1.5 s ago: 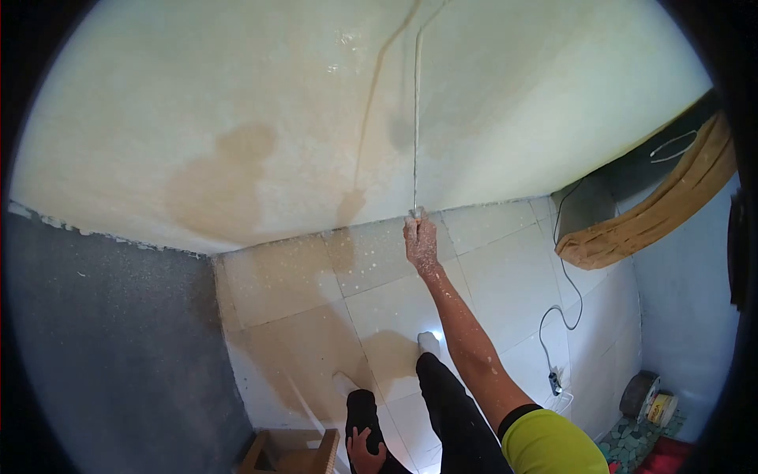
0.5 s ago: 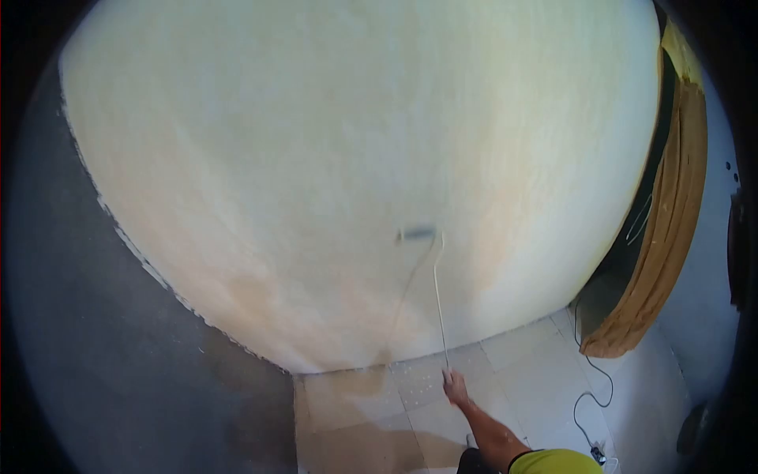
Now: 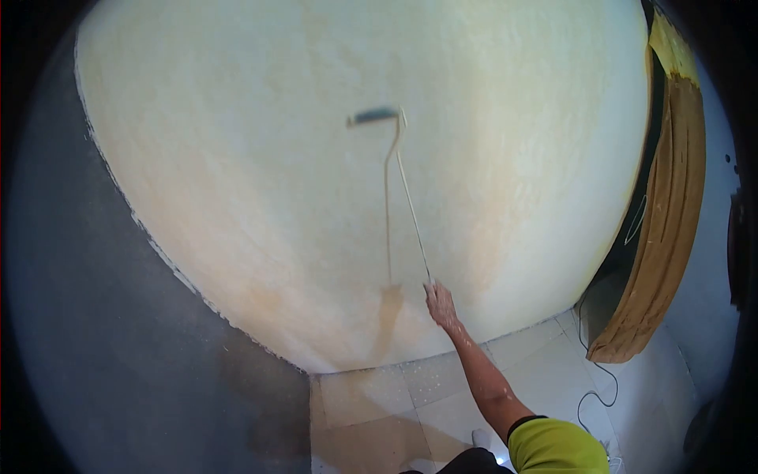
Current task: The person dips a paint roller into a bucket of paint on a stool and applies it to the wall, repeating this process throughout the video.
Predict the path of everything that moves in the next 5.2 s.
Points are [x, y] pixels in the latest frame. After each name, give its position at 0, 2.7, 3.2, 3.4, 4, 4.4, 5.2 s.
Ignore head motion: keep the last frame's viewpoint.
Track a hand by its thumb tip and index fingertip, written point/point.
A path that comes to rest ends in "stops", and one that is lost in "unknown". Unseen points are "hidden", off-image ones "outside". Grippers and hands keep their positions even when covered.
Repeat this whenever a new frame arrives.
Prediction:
long paint roller with orange handle: [409, 199] hidden hidden hidden outside hidden hidden

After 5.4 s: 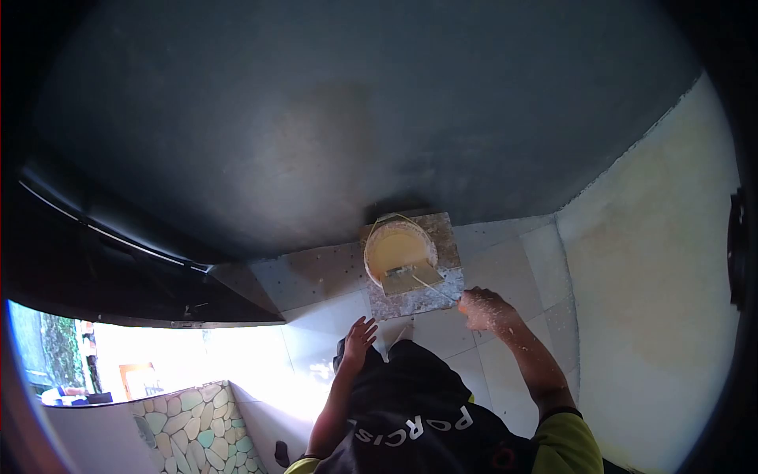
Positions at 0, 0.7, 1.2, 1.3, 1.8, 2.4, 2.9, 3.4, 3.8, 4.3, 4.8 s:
long paint roller with orange handle: [434, 289] [422, 282] [421, 283] [421, 283] [426, 279] [421, 281] [413, 278] [409, 277] [414, 279] [425, 282] [428, 276]
left hand: [357, 326]/[363, 318] [361, 323]/[362, 314] [352, 321]/[355, 314] [349, 319]/[352, 313] [338, 316]/[342, 310] [339, 310]/[344, 307] [332, 302]/[342, 300] stops
right hand: [473, 317]/[470, 312] [462, 320]/[462, 307] [455, 321]/[456, 311] [452, 322]/[457, 310] [460, 314]/[465, 309] [460, 323]/[458, 318] [456, 319]/[453, 313] [447, 311]/[444, 304] [463, 322]/[457, 311] [459, 324]/[461, 305] [476, 316]/[473, 300]

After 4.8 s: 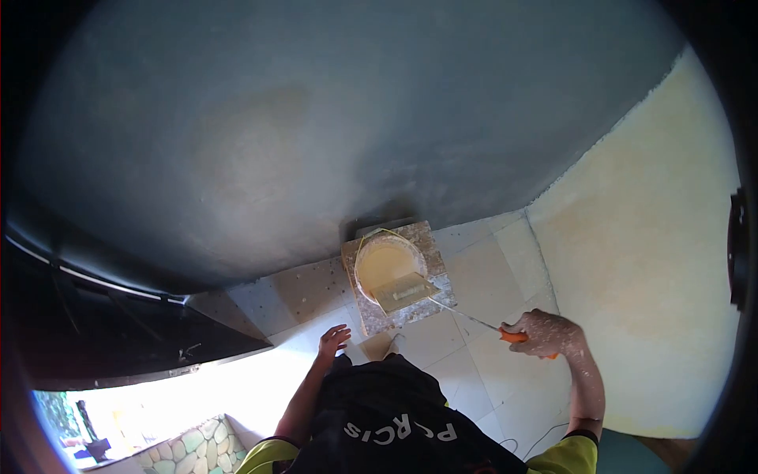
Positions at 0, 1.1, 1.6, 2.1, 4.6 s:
long paint roller with orange handle: [459, 313] [468, 314] hidden hidden [677, 340]

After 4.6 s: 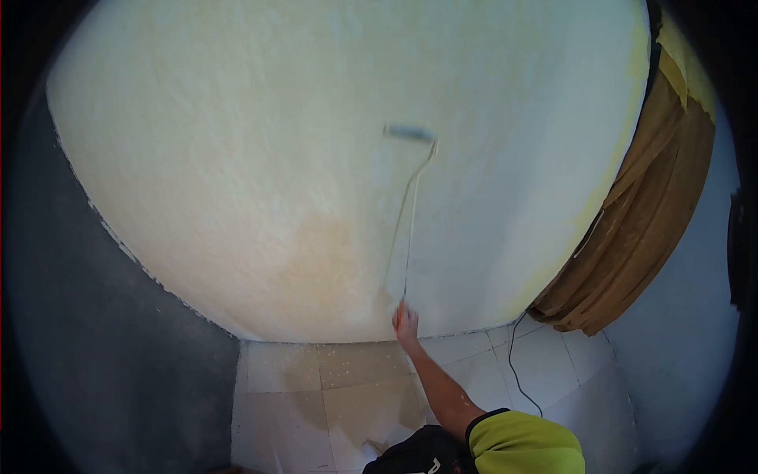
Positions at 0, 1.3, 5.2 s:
long paint roller with orange handle: [412, 223] [425, 204] hidden
left hand: outside outside/[343, 472] unknown
right hand: [401, 303]/[396, 318] [431, 302]/[434, 290] unknown

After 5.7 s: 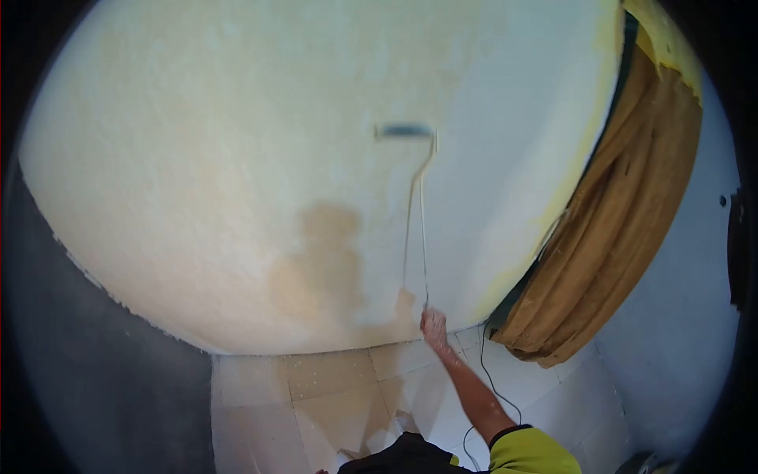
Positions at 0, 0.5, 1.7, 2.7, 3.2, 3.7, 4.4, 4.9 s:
long paint roller with orange handle: [423, 223] [402, 285] [362, 338] outside hidden hidden hidden hidden
left hand: [323, 473]/[319, 470] outside outside outside outside unknown
right hand: [422, 320]/[424, 316] [405, 345]/[409, 351] [374, 400]/[379, 393] outside unknown

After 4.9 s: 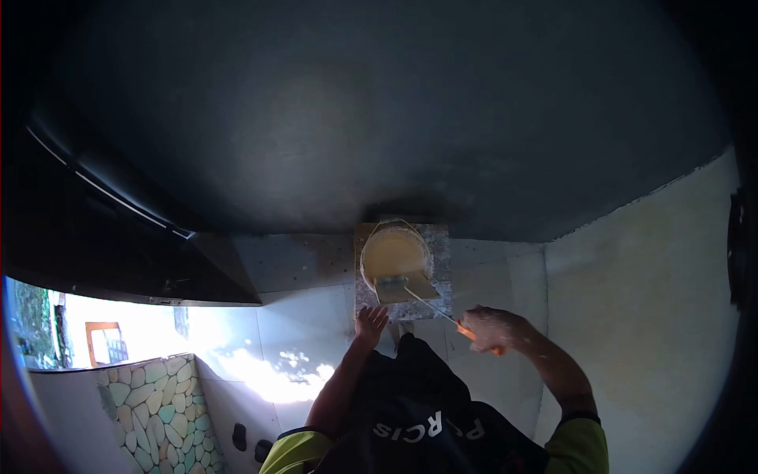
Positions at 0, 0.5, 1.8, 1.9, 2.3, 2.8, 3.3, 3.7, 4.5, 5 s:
long paint roller with orange handle: [431, 306] [457, 316] [449, 317] [449, 317] [443, 313] [442, 311] [446, 310] [461, 321] [445, 311] [468, 320]
left hand: [362, 309]/[372, 306] [362, 308]/[369, 303] [359, 327]/[363, 320] [360, 326]/[364, 319] [356, 327]/[360, 321] [356, 327]/[361, 322] [355, 330]/[360, 323] [354, 332]/[359, 326] [358, 326]/[364, 322] [356, 326]/[361, 321]
right hand: [477, 347]/[477, 335] [504, 362]/[498, 351] [497, 352]/[493, 345] [493, 345]/[491, 341] [481, 348]/[475, 340] [477, 346]/[474, 342] [478, 345]/[476, 337] [490, 370]/[489, 361] [475, 350]/[474, 347] [520, 358]/[516, 345]

